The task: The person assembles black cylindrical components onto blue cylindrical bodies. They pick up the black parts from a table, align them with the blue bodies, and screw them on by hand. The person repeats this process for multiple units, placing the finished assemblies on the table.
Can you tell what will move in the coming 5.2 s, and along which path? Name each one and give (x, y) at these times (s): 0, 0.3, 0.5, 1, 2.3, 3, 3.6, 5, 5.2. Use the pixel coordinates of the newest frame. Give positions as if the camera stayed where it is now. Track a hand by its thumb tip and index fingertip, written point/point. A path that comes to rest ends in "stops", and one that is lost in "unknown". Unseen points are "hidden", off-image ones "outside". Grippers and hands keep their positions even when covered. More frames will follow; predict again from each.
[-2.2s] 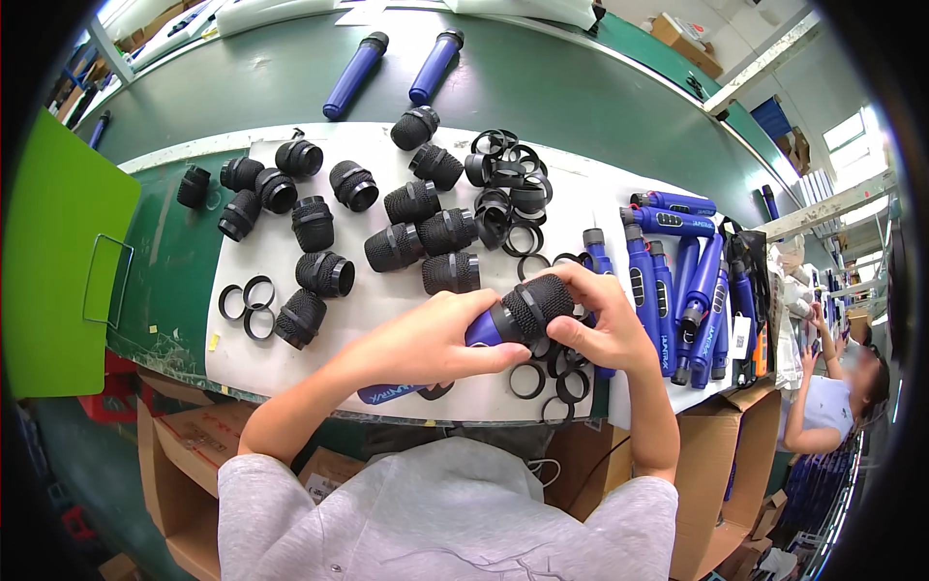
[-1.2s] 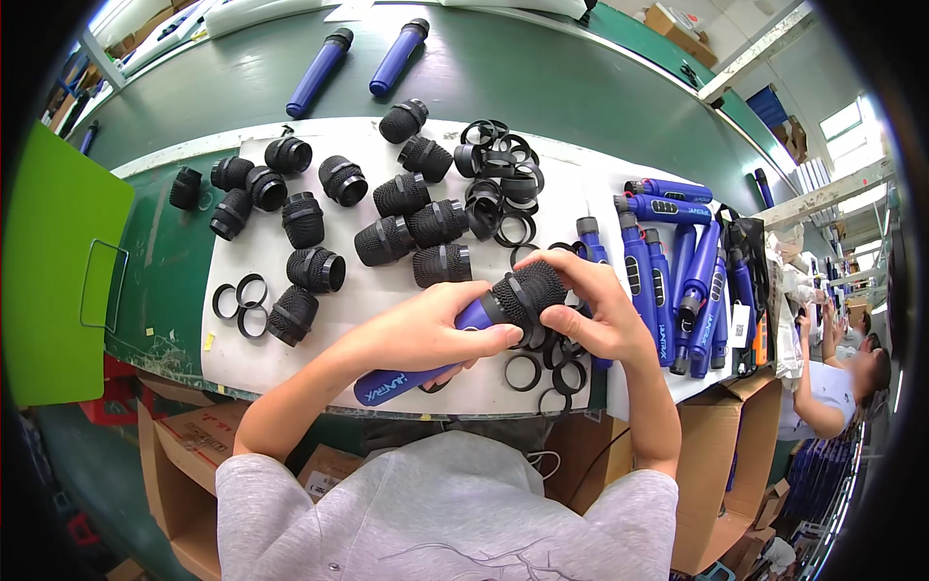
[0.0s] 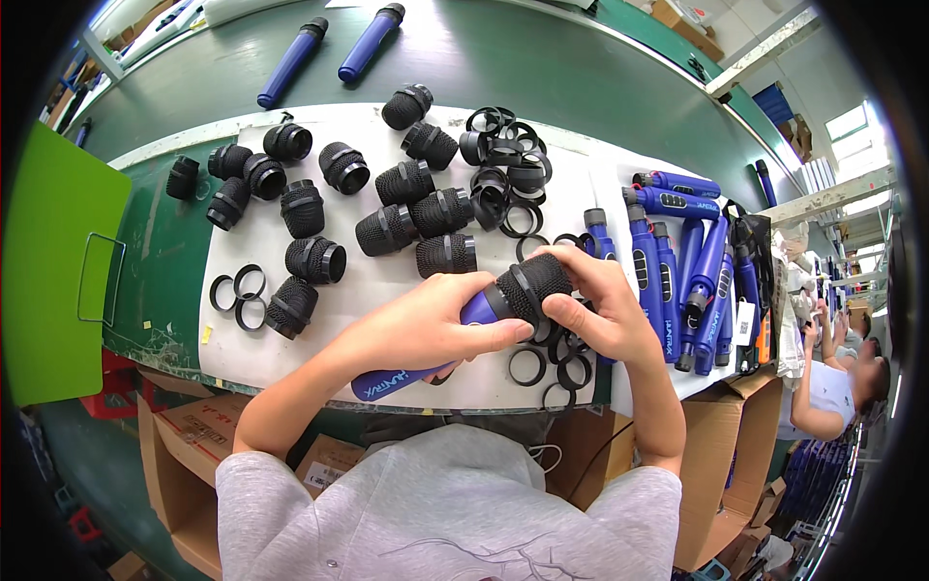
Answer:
black mesh microphone head: (534, 288) (535, 291) (546, 310) (536, 296) stops
right hand: (543, 305)/(534, 264) (530, 312)/(539, 274) (534, 342)/(538, 285) (545, 329)/(547, 263) (539, 301)/(541, 275) (537, 308)/(545, 274) (530, 327)/(536, 275) (529, 308)/(528, 269) (527, 311)/(530, 273)

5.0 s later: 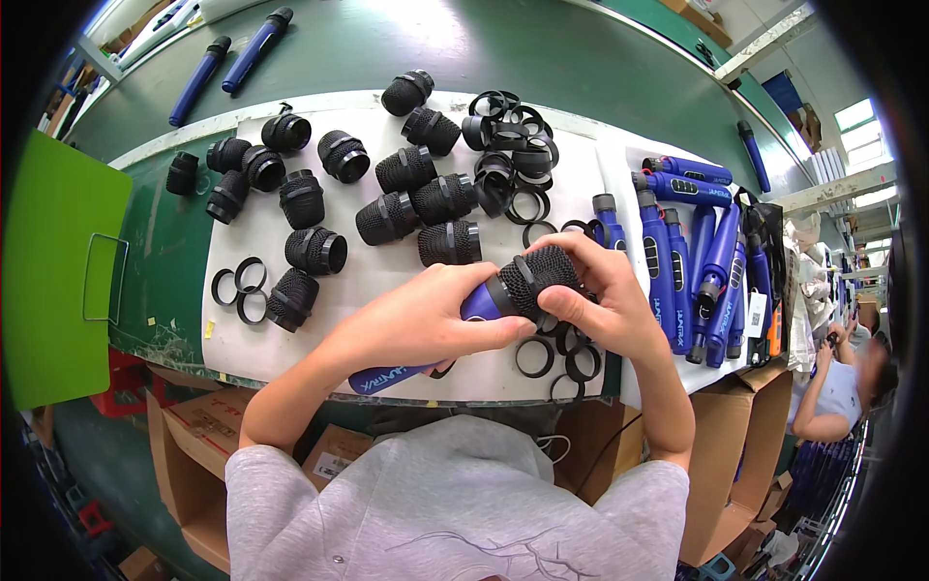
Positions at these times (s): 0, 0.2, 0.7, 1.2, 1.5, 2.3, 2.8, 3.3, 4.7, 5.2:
right hand: (535, 298)/(534, 257) (533, 301)/(536, 261) (555, 302)/(547, 246) (546, 305)/(542, 251) (545, 317)/(540, 252) (547, 303)/(545, 256) (541, 320)/(539, 249) (542, 275)/(548, 266) (537, 297)/(542, 272) (528, 293)/(539, 281)

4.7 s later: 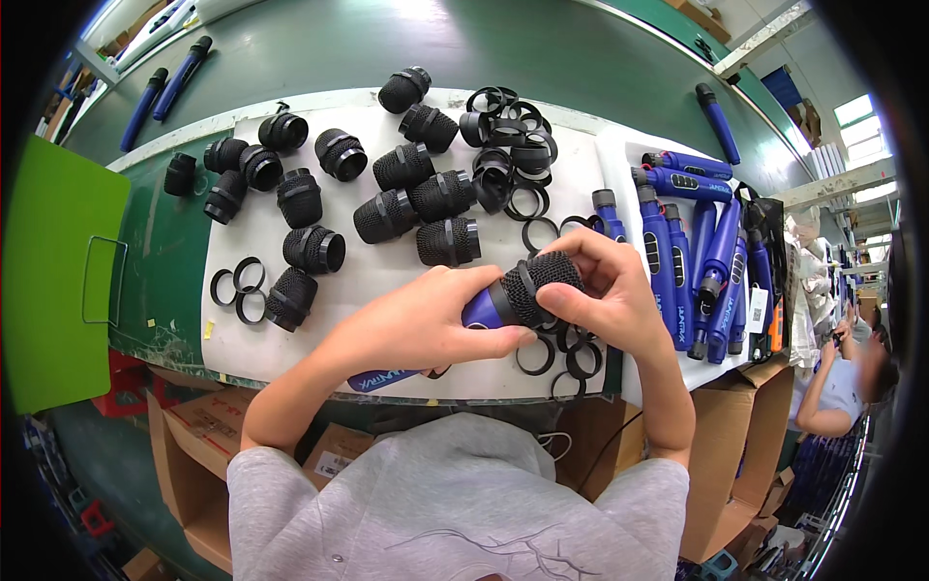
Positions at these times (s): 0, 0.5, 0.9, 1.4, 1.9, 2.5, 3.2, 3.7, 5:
left hand: (529, 341)/(489, 328) (529, 340)/(485, 327) (517, 337)/(491, 318) (524, 336)/(488, 321) (527, 336)/(486, 321) (510, 340)/(497, 315) (528, 334)/(505, 311) (516, 336)/(489, 316) (527, 330)/(503, 324)
right hand: (535, 294)/(540, 268) (526, 289)/(537, 277) (535, 271)/(526, 266) (532, 283)/(532, 263) (528, 287)/(527, 258) (529, 288)/(525, 255) (527, 290)/(521, 250) (521, 291)/(517, 256) (546, 321)/(526, 231)

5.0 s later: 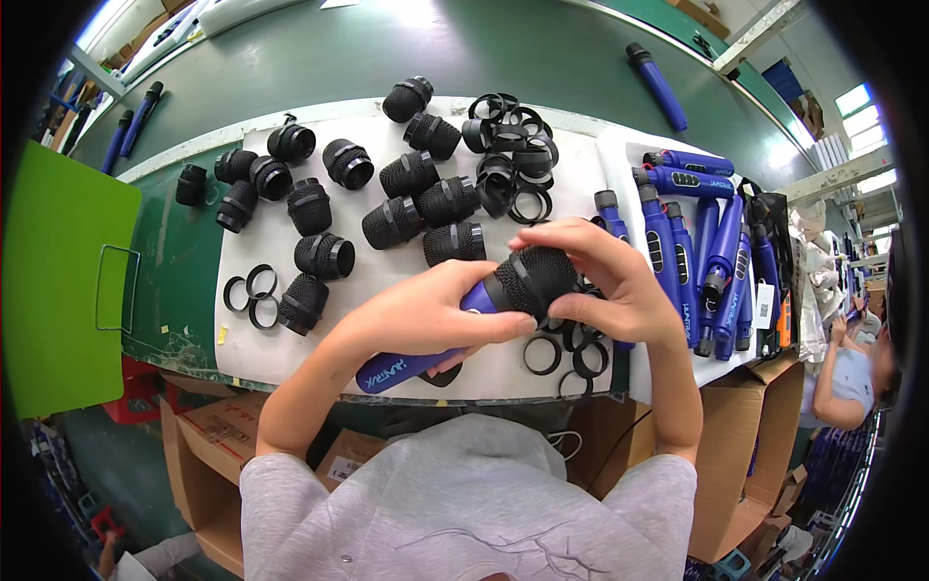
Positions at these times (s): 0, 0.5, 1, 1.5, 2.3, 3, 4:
right hand: (549, 320)/(528, 233) (541, 302)/(530, 251) (529, 294)/(544, 266) (549, 303)/(538, 246) (552, 310)/(541, 245) (539, 298)/(545, 263) (535, 300)/(538, 253)

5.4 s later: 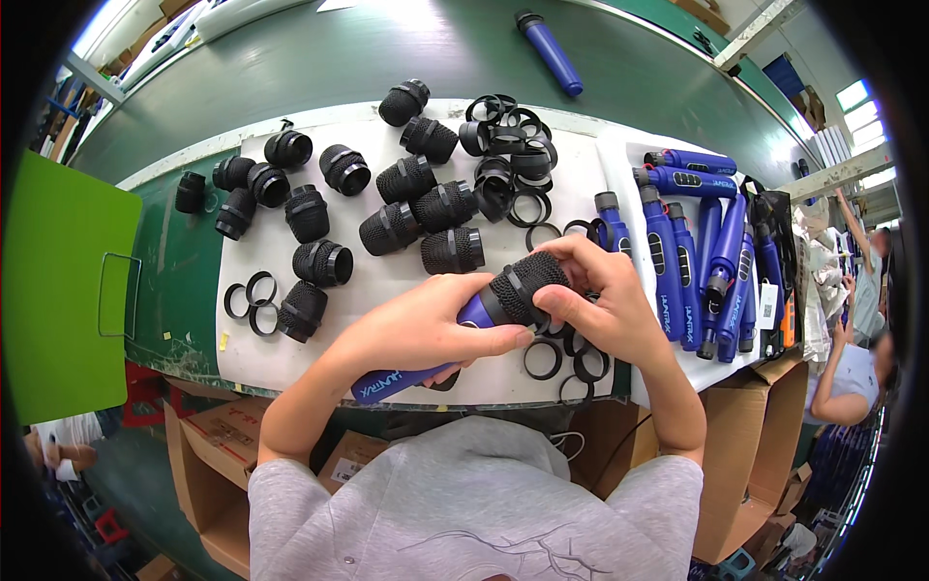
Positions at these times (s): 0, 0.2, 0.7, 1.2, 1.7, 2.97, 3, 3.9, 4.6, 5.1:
right hand: (531, 299)/(535, 264) (534, 307)/(534, 260) (532, 312)/(535, 264) (542, 321)/(528, 252) (549, 325)/(531, 257) (545, 333)/(531, 262) (544, 332)/(530, 262) (550, 321)/(533, 258) (546, 310)/(539, 266) (539, 306)/(541, 272)

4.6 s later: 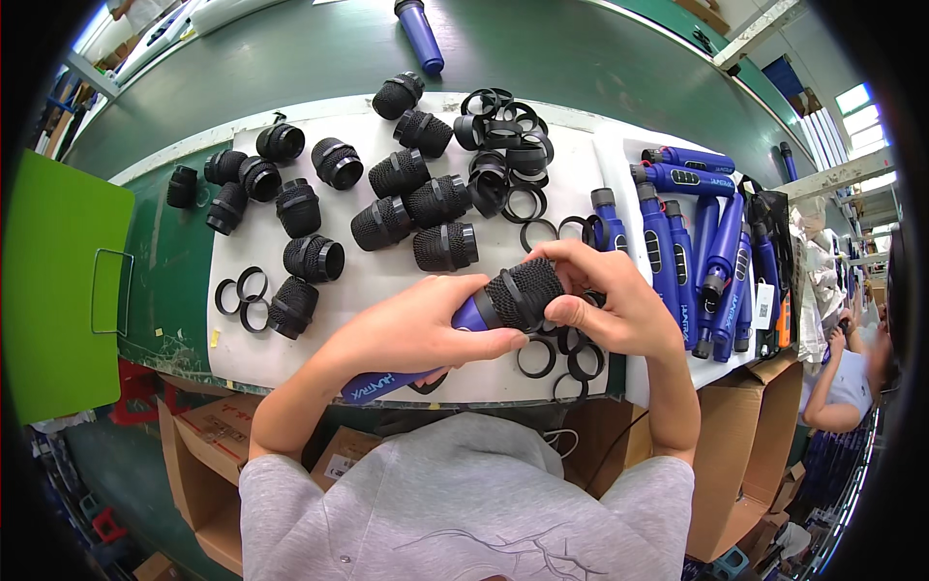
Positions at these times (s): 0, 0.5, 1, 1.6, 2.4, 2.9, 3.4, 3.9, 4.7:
right hand: (541, 308)/(534, 263) (534, 305)/(536, 269) (535, 294)/(534, 261) (533, 291)/(533, 266) (550, 297)/(541, 249) (542, 291)/(534, 252) (548, 314)/(533, 249) (534, 298)/(536, 266) (539, 305)/(541, 269)

